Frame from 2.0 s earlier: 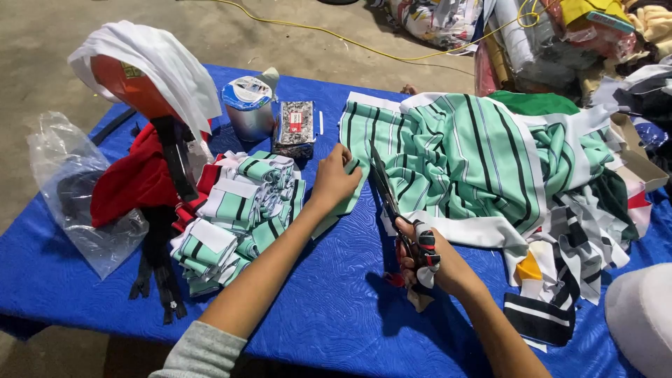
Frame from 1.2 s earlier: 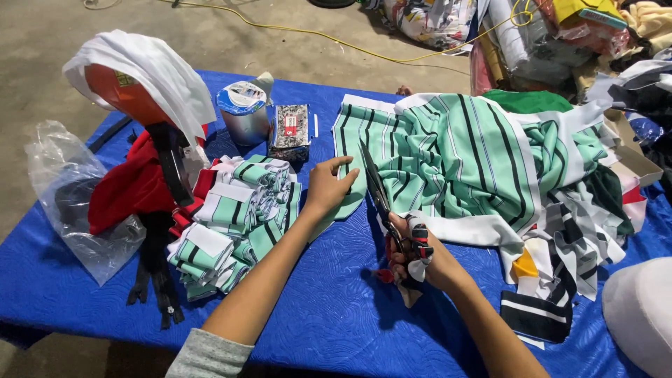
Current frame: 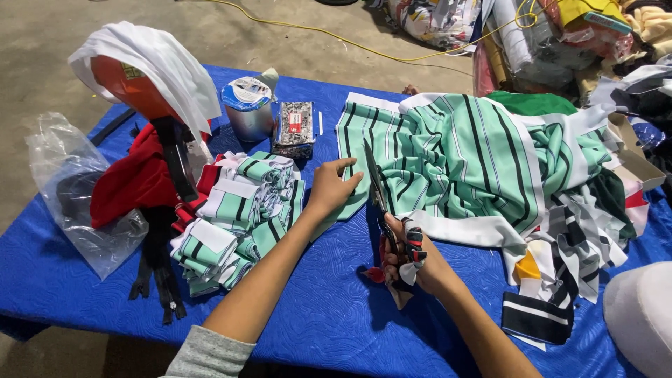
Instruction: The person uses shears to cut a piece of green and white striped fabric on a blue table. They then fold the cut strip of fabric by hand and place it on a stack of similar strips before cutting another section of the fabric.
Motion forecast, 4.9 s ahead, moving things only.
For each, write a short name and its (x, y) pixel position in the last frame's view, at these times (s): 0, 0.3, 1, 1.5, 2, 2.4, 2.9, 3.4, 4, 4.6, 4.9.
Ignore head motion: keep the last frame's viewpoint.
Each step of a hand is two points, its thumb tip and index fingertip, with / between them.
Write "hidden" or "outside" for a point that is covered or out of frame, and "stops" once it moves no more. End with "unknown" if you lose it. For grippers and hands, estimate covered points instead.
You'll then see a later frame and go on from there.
black shears with cloth-wrapped handles: (387, 217) (386, 216) (387, 216) (384, 216) (382, 215) (383, 214) (383, 212) (383, 212) (389, 203) (389, 202) (398, 208)
left hand: (362, 174)/(355, 159) (362, 175)/(356, 159) (362, 178)/(357, 162) (362, 177)/(356, 161) (362, 179)/(357, 162) (362, 179)/(357, 161) (362, 180)/(358, 162) (363, 180)/(358, 163) (363, 181)/(360, 162) (362, 183)/(359, 165) (354, 183)/(357, 179)
right hand: (378, 217)/(378, 249) (371, 233)/(370, 252) (374, 223)/(370, 244) (373, 218)/(375, 256) (371, 217)/(375, 255) (369, 216)/(373, 255) (370, 212)/(377, 246) (373, 217)/(380, 246) (375, 201)/(380, 229) (380, 203)/(385, 232) (387, 209)/(398, 242)

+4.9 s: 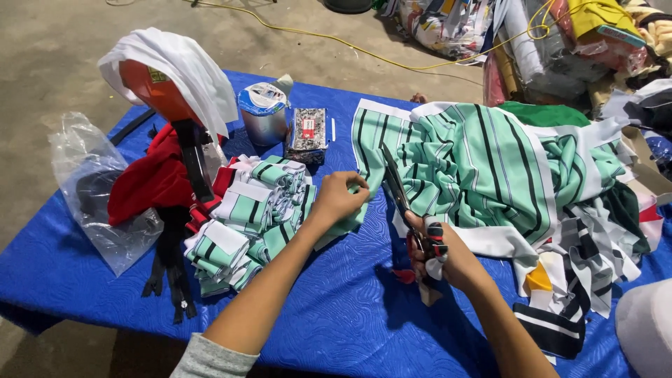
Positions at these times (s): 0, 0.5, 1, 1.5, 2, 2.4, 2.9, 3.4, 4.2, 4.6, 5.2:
black shears with cloth-wrapped handles: (408, 215) (410, 218) (407, 220) (418, 235) (412, 225) (412, 222) (407, 223) (402, 229) (402, 228) (400, 228) (398, 224)
large green and white striped fabric: (484, 175) (483, 175) (483, 175) (504, 176) (491, 176) (489, 176) (487, 177) (483, 176) stops
left hand: (364, 189)/(368, 186) (372, 187)/(374, 184) (367, 177)/(364, 163) (489, 177)/(439, 201) (418, 109)/(399, 134) (372, 191)/(369, 177) (382, 195)/(369, 177) (370, 193)/(376, 185) stops
right hand: (397, 216)/(407, 249) (402, 220)/(411, 255) (396, 226)/(407, 260) (399, 228)/(410, 259) (397, 228)/(405, 261) (397, 223)/(404, 257) (392, 227)/(404, 265) (392, 234)/(400, 270) (392, 236)/(402, 272) (390, 236)/(400, 272) (385, 232)/(397, 271)

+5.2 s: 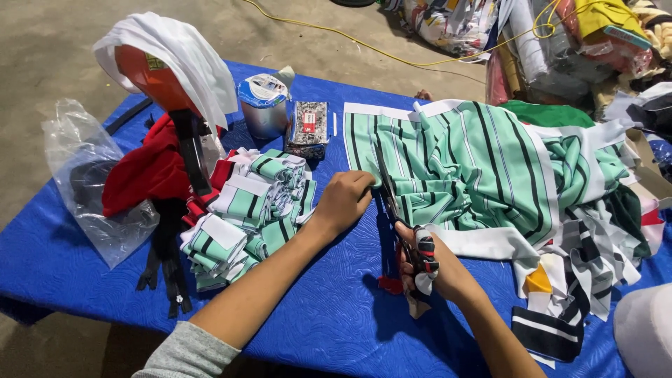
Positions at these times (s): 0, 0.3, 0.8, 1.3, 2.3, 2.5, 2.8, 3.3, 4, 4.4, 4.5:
left hand: (369, 191)/(375, 183) (370, 191)/(375, 184) (369, 193)/(375, 187) (371, 194)/(376, 187) (368, 184)/(351, 176) (366, 177)/(362, 175) (367, 181)/(374, 168) (370, 187)/(378, 169) stops
right hand: (386, 230)/(398, 269) (387, 229)/(397, 268) (383, 228)/(392, 263) (384, 227)/(390, 258) (389, 219)/(392, 252) (394, 216)/(392, 250) (404, 210)/(394, 245) (386, 216)/(396, 258) (391, 215)/(401, 251) stops

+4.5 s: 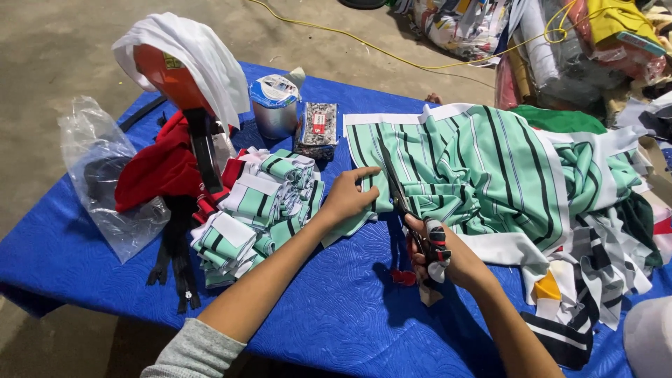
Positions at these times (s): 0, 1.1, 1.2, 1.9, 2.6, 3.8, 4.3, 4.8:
left hand: (378, 189)/(385, 169) (377, 192)/(384, 171) (377, 192)/(384, 170) (378, 194)/(386, 172) (373, 192)/(381, 173) (375, 184)/(372, 165) (375, 185)/(378, 175) (372, 184)/(379, 180)

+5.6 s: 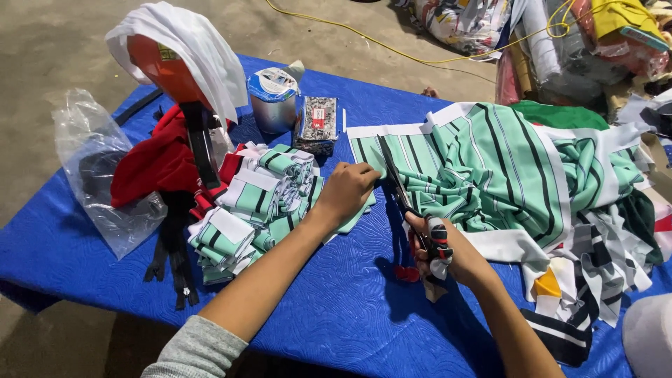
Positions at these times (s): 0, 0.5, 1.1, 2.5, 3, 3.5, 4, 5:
black shears with cloth-wrapped handles: (411, 210) (408, 211) (405, 206) (398, 191) (395, 182) (390, 182) (386, 172) (428, 163)
left hand: (373, 182)/(381, 177) (372, 183)/(379, 177) (373, 184)/(379, 178) (374, 185)/(378, 181) (375, 186)/(377, 183) (374, 187)/(375, 185) (373, 190)/(372, 186) (381, 200)/(383, 175)
right hand: (402, 217)/(412, 249) (398, 219)/(412, 251) (392, 213)/(403, 245) (390, 196)/(400, 226) (386, 183)/(398, 215) (381, 185)/(398, 216) (378, 174)/(393, 202) (419, 189)/(450, 205)

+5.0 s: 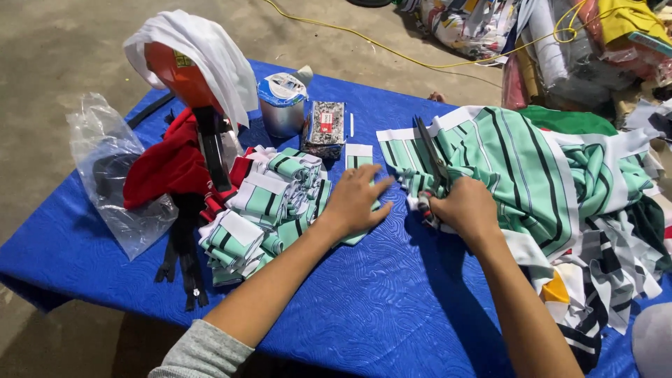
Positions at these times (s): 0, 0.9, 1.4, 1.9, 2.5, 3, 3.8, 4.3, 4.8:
green and white striped fabric strip: (359, 189) (392, 206) (383, 220) (402, 223) (390, 235) (392, 235) (413, 218) (448, 198) (394, 221)
left hand: (390, 206)/(392, 181) (397, 231)/(405, 193) (389, 187)/(395, 179) (403, 199)/(396, 220) (404, 202)/(404, 212) (402, 196)/(400, 218) (411, 234)/(414, 198) (367, 167)/(375, 158) (402, 186)/(402, 203)
right hand: (428, 196)/(459, 212) (453, 191)/(453, 187) (396, 225)/(402, 237) (430, 202)/(429, 197) (407, 210)/(409, 204) (397, 216)/(405, 200) (428, 200)/(416, 207) (507, 181)/(485, 200) (397, 223)/(389, 204)

